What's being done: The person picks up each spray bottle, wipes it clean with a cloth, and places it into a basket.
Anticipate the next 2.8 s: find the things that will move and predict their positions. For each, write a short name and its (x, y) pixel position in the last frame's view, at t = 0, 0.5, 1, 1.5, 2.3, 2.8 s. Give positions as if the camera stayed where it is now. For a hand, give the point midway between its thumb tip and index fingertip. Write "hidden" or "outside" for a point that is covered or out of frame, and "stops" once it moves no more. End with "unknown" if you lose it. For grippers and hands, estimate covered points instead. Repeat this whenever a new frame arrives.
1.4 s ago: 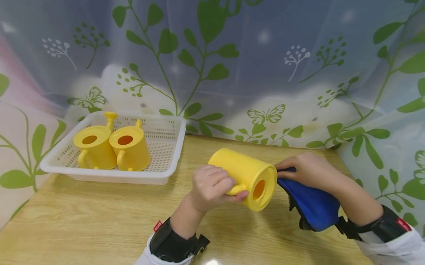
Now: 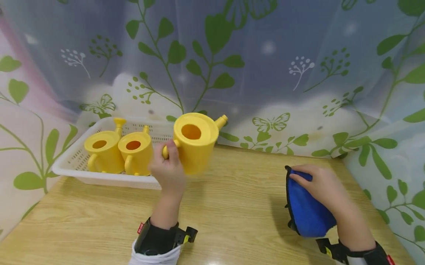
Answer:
yellow plastic watering can: (196, 142) (159, 136) (161, 142) (163, 146) (162, 152) hidden
blue cloth with black trim: (307, 207) (309, 200) (318, 193) (327, 194) (333, 194) hidden
left hand: (175, 143) (147, 137) (148, 138) (150, 146) (152, 157) unknown
right hand: (286, 170) (294, 164) (308, 159) (317, 160) (325, 162) unknown

